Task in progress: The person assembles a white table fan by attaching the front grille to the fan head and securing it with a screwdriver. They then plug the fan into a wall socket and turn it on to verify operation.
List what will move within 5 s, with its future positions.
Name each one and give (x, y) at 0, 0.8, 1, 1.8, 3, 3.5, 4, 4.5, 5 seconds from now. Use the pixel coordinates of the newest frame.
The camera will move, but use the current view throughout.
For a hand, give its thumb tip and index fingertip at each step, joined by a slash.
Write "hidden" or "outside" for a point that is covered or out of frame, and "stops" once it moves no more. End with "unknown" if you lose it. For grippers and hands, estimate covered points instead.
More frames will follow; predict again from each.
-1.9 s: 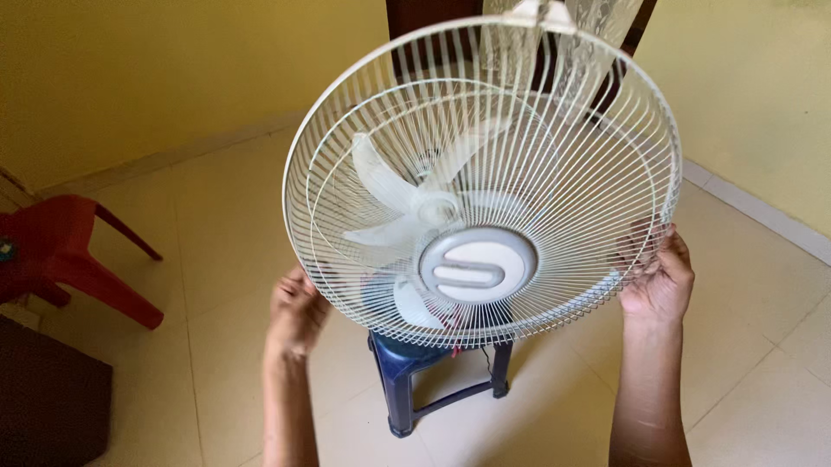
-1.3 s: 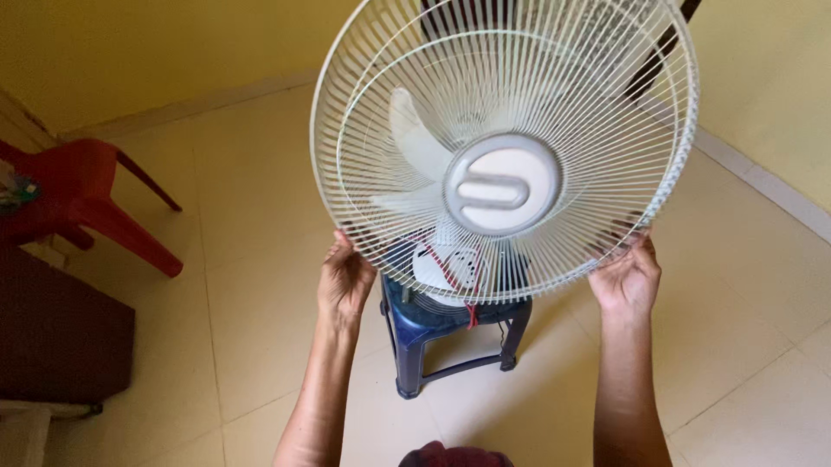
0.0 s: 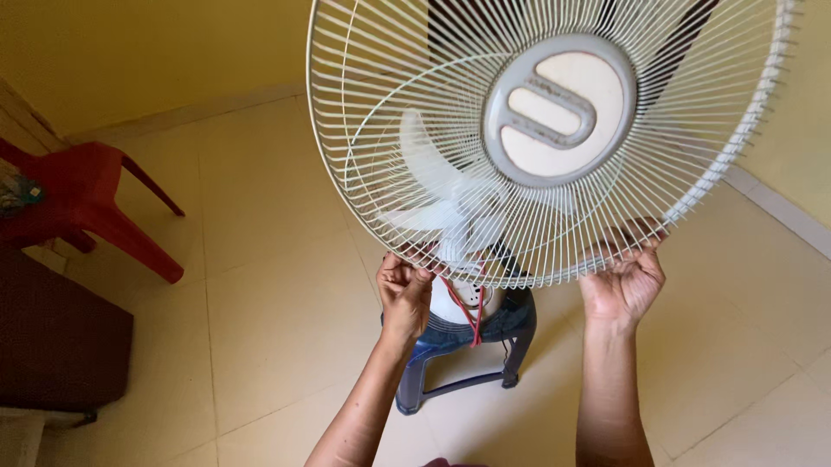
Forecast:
white wire front fan grille: (554, 93) (506, 114) (480, 129) (489, 191) (482, 188) (477, 186) (479, 184) (482, 180) (481, 175)
left hand: (427, 263)/(420, 256) (342, 242)/(363, 224) (282, 202)/(307, 198) (332, 213)/(344, 206) (344, 219)/(349, 212) (337, 225)/(345, 222) (340, 228)/(346, 225) (341, 232)/(350, 226) (340, 222)/(348, 218)
right hand: (642, 237)/(657, 234) (646, 258)/(661, 260) (657, 251)/(648, 256) (665, 225)/(656, 222) (647, 193)/(631, 187) (636, 185)/(627, 195) (640, 180)/(630, 187) (638, 170)/(631, 175) (645, 168)/(633, 176)

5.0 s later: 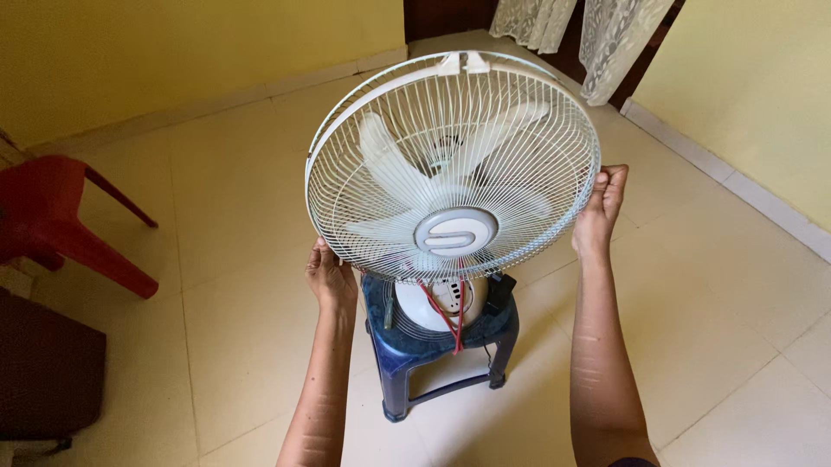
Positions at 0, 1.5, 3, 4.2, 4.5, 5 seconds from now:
white wire front fan grille: (454, 185) (448, 179) (450, 185) (448, 186) (449, 185) (439, 209)
left hand: (320, 239)/(328, 235) (324, 213)/(337, 207) (322, 96)/(337, 85) (382, 64)/(387, 55) (389, 62)/(397, 49) (358, 138)/(327, 120)
right hand: (606, 171)/(595, 179) (587, 121)/(586, 116) (539, 73)/(546, 73) (502, 70)/(510, 62) (500, 53)/(508, 52) (477, 97)/(497, 80)

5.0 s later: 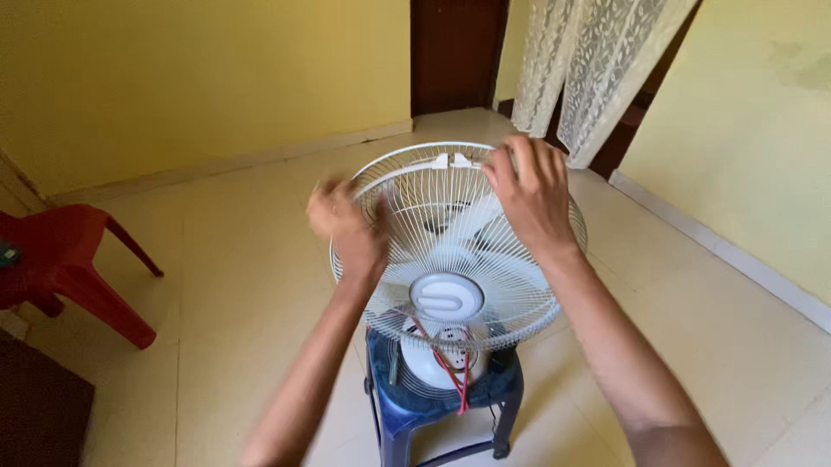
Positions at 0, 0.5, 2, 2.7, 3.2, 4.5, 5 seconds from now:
white wire front fan grille: (449, 265) (455, 259) (462, 237) (462, 242) (457, 243) (454, 253) (449, 244)
left hand: (377, 200)/(351, 185) (354, 309)/(368, 289) (397, 320)/(400, 309) (404, 316)/(404, 309) (411, 308)/(439, 290) (400, 319)/(429, 307) (401, 309)/(421, 298)
right hand: (483, 168)/(501, 155) (489, 170)/(506, 161) (491, 141)/(508, 143) (500, 151)/(513, 155) (500, 167)/(519, 149) (585, 296)/(578, 289) (583, 303)/(575, 297)

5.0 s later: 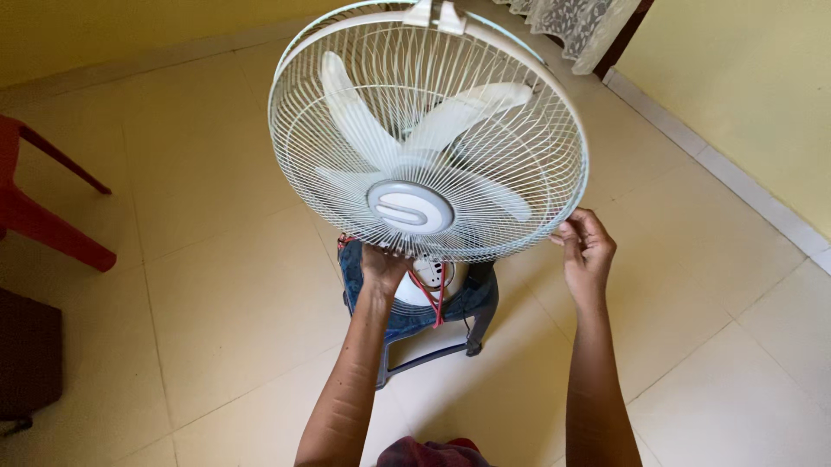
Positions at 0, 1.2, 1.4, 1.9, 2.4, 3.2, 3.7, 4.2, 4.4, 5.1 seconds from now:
white wire front fan grille: (423, 154) (427, 151) (432, 146) (430, 150) (435, 157) (429, 154) (426, 163) (424, 172) stops
left hand: (372, 227)/(393, 215) (332, 211)/(338, 202) (328, 202)/(343, 201) (297, 191)/(296, 177) (280, 168)/(304, 176) (285, 63)/(287, 67) (283, 67)/(284, 69) (335, 44)/(318, 37) (340, 43)/(324, 37) (340, 42)/(321, 25)
right hand: (566, 221)/(559, 214) (573, 213)/(570, 202) (576, 208)/(572, 198) (583, 186)/(578, 179) (596, 140)/(590, 145) (587, 97)/(584, 100) (512, 31)/(511, 20) (512, 12)/outside (560, 135)/(570, 128) (564, 220)/(543, 209)

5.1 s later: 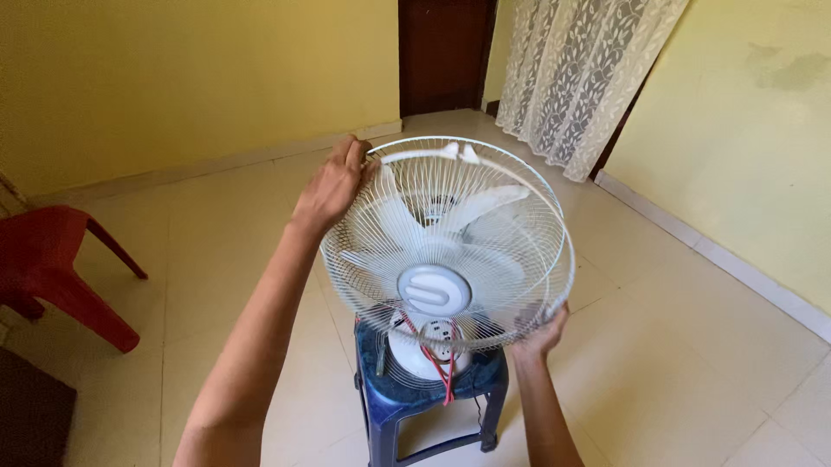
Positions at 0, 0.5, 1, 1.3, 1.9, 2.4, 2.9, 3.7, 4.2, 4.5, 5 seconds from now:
white wire front fan grille: (444, 261) (444, 244) (445, 253) (444, 256) (441, 251) (443, 249) stops
left hand: (376, 163)/(362, 152) (362, 144)/(364, 143) (367, 162)/(368, 152) (365, 166)/(367, 157) (361, 170)/(363, 157) (363, 169)/(366, 158) (314, 268)/(316, 259) (361, 316)/(363, 305) (367, 312)/(370, 302) (416, 334)/(412, 324) (425, 326)/(431, 314)
right hand: (569, 303)/(549, 293) (575, 275)/(556, 265) (570, 274)/(552, 268) (570, 279)/(551, 266) (564, 285)/(554, 285) (558, 293)/(564, 281) (560, 300)/(561, 290) (524, 324)/(522, 311) (522, 323)/(521, 311) (521, 323)/(523, 307) (526, 322)/(530, 301)

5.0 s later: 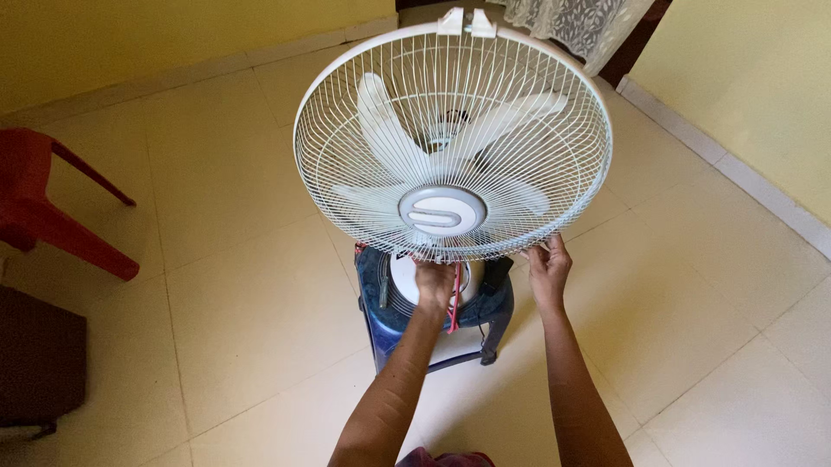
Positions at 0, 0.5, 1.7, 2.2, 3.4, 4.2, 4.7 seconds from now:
left hand: (425, 250)/(432, 238) (452, 246)/(457, 238) (456, 254)/(462, 241) (341, 242)/(362, 225) (299, 121)/(302, 95) (401, 258)/(411, 251) (408, 256)/(411, 247)
right hand: (532, 246)/(538, 224) (528, 247)/(535, 223) (586, 201)/(579, 193) (606, 173)/(602, 170) (610, 166)/(601, 143) (521, 252)/(529, 236) (488, 261)/(507, 239)

